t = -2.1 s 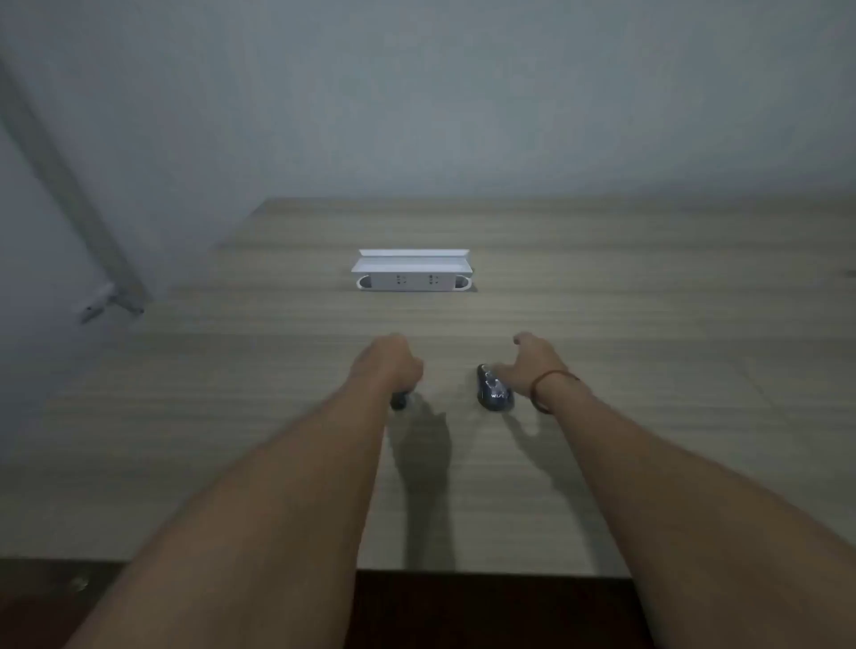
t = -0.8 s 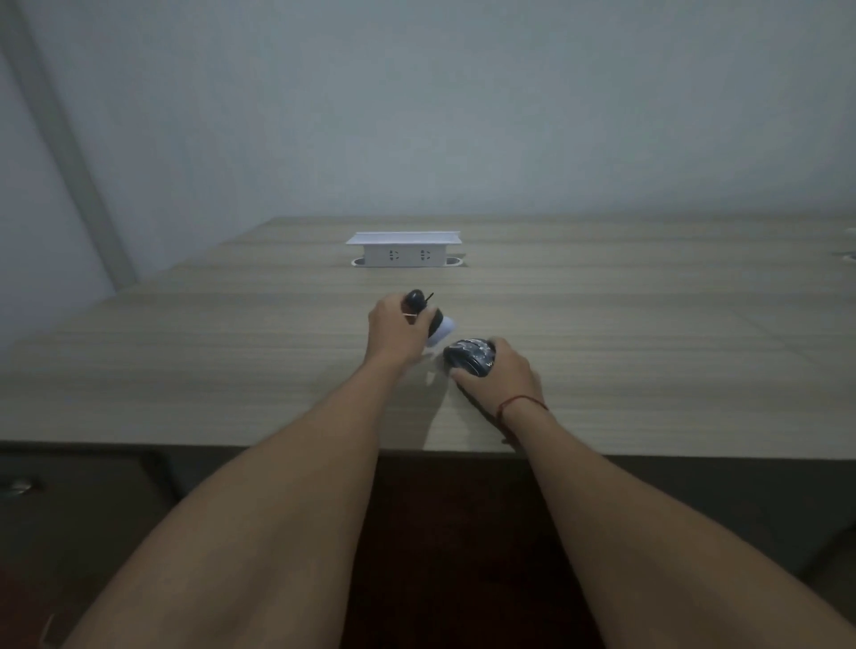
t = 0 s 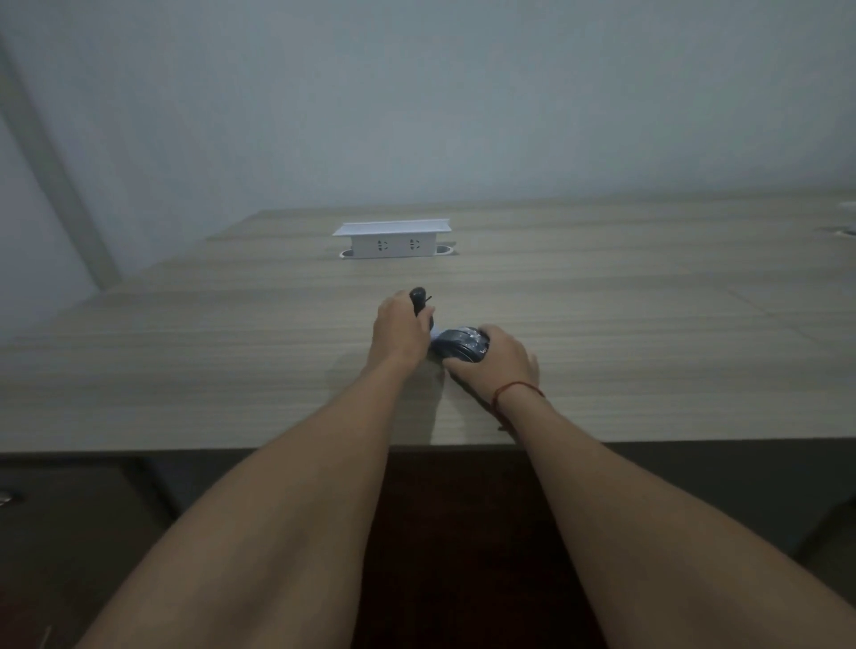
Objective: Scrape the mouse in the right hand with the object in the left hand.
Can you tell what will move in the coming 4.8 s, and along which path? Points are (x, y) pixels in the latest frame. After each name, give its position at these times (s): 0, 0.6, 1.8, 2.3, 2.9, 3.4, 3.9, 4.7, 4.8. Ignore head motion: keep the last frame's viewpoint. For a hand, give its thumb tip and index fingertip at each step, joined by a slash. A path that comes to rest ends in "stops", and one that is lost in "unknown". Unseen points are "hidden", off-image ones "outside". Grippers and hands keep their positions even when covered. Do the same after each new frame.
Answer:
right hand: (440, 360)/(468, 340) (435, 357)/(463, 338) (447, 361)/(472, 328) (434, 360)/(462, 332) (441, 364)/(464, 329) (436, 363)/(458, 327) (462, 370)/(488, 324) (430, 370)/(465, 333) (431, 368)/(463, 339)

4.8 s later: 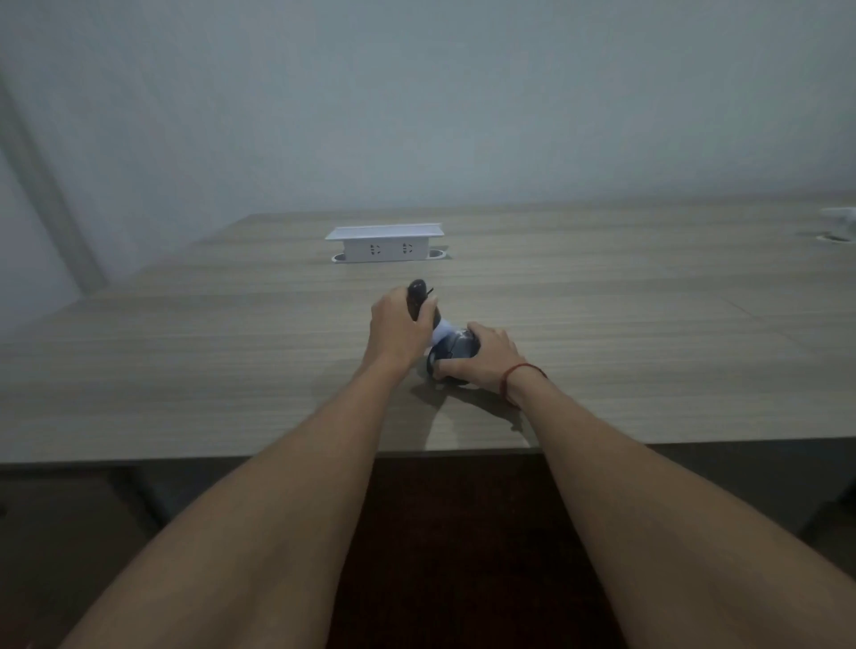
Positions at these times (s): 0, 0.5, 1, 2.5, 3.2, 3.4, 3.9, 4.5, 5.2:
black brush with white bristles: (427, 308) (419, 318) (428, 308) (407, 321) (435, 312) (425, 301) (432, 299) (442, 307) (404, 321)
left hand: (431, 297)/(418, 313) (426, 310)/(415, 320) (430, 295)/(420, 309) (409, 307)/(395, 318) (434, 294)/(420, 301) (431, 288)/(417, 293) (436, 287)/(425, 297) (449, 296)/(436, 303) (412, 313)/(399, 322)
right hand: (426, 372)/(456, 344) (419, 370)/(461, 336) (429, 372)/(460, 337) (434, 364)/(452, 336) (436, 370)/(454, 337) (430, 369)/(457, 336) (432, 370)/(457, 339) (430, 369)/(482, 321) (430, 368)/(461, 335)

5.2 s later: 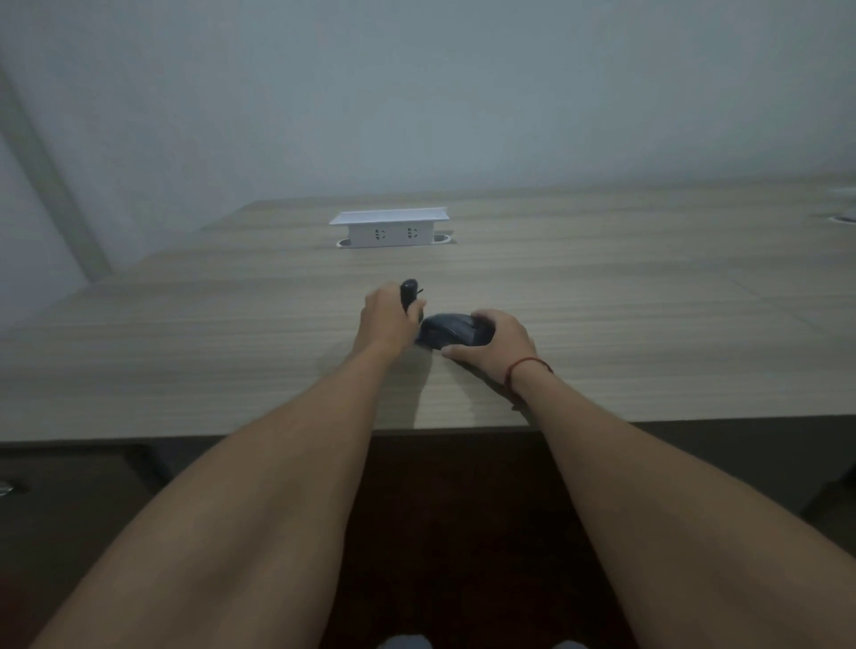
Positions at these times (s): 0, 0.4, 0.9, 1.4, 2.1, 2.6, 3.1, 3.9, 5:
black brush with white bristles: (412, 302) (416, 288) (407, 311) (413, 318) (430, 305) (443, 294) (433, 298) (426, 314) (421, 312)
left hand: (419, 295)/(407, 304) (418, 279)/(413, 293) (411, 299)/(403, 308) (419, 301)/(407, 312) (435, 288)/(426, 303) (447, 287)/(434, 292) (441, 290)/(426, 295) (430, 298)/(424, 311) (428, 295)/(418, 308)
right hand: (438, 349)/(468, 317) (455, 355)/(469, 314) (437, 327)/(465, 327) (448, 314)/(472, 324) (437, 345)/(462, 317) (434, 344)/(465, 330) (426, 344)/(463, 317) (457, 317)/(458, 328) (457, 322)/(462, 315)

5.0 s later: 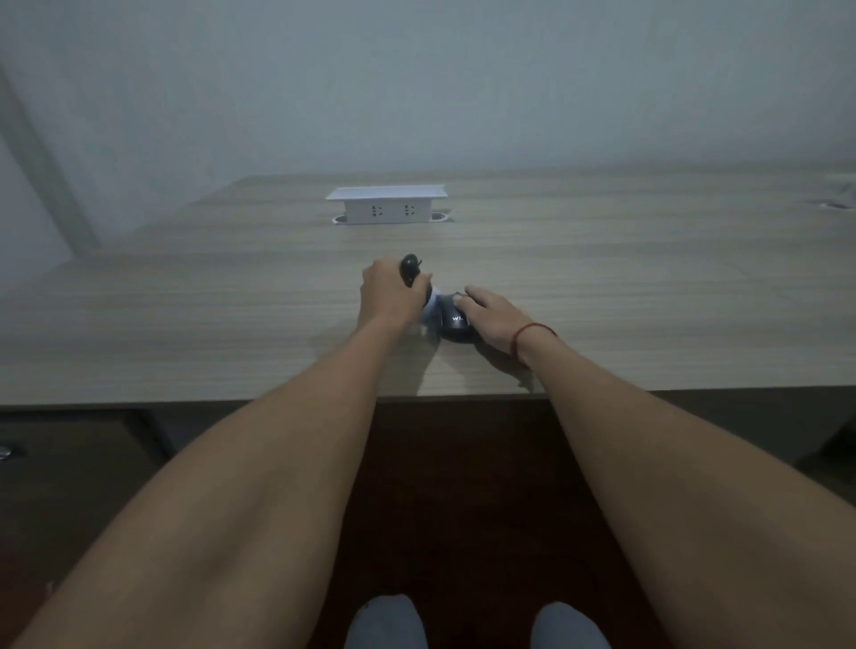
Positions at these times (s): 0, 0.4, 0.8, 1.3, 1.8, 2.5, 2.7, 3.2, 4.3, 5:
black brush with white bristles: (419, 285) (439, 269) (420, 284) (421, 281) (430, 263) (419, 272) (437, 271) (435, 267) (434, 265) (442, 270)
left hand: (426, 267)/(415, 281) (441, 254)/(431, 269) (429, 274)/(416, 282) (428, 275)/(414, 277) (435, 249)/(423, 257) (428, 267)/(411, 270) (443, 261)/(430, 268) (441, 259)/(430, 265) (434, 248)/(427, 263) (444, 256)/(432, 274)
right hand: (454, 295)/(459, 290) (440, 302)/(452, 297) (434, 311)/(462, 306) (433, 325)/(468, 300) (440, 329)/(455, 297) (450, 340)/(458, 298) (455, 339)/(462, 298) (457, 306)/(483, 288) (437, 331)/(464, 291) (443, 333)/(464, 304)

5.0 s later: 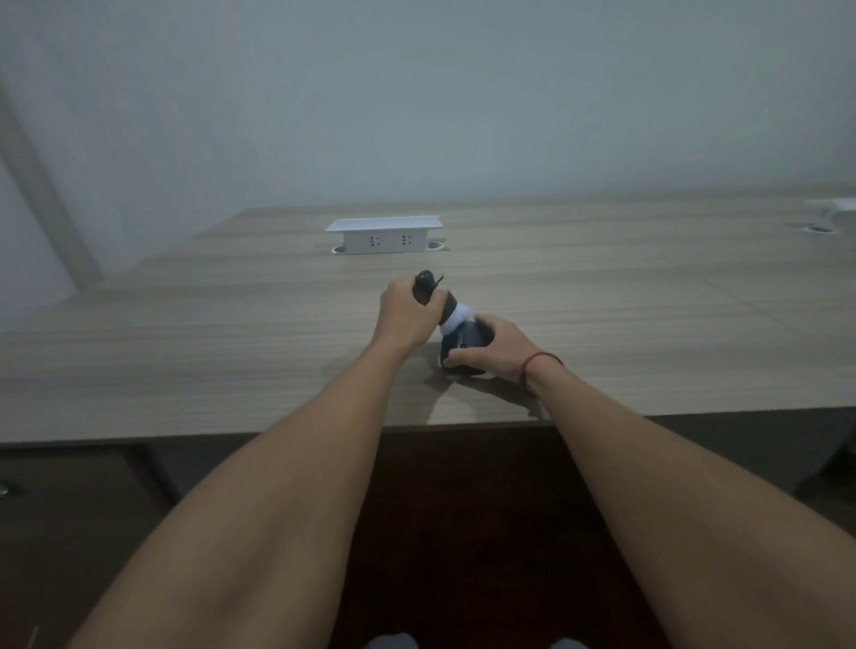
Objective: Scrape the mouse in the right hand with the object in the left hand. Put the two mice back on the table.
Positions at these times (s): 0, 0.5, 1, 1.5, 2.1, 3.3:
black computer mouse: (465, 347) (466, 339) (468, 338) (481, 345) (466, 350) (471, 307)
black brush with white bristles: (440, 300) (431, 324) (421, 322) (389, 339) (391, 345) (410, 308)
left hand: (442, 286)/(431, 304) (438, 310)/(425, 321) (430, 309)/(418, 318) (412, 340)/(375, 349) (399, 340)/(387, 337) (422, 304)/(418, 305)
right hand: (442, 361)/(462, 331) (431, 357)/(472, 318) (433, 359)/(472, 318) (492, 353)/(476, 322) (442, 334)/(471, 337) (450, 308)/(475, 290)

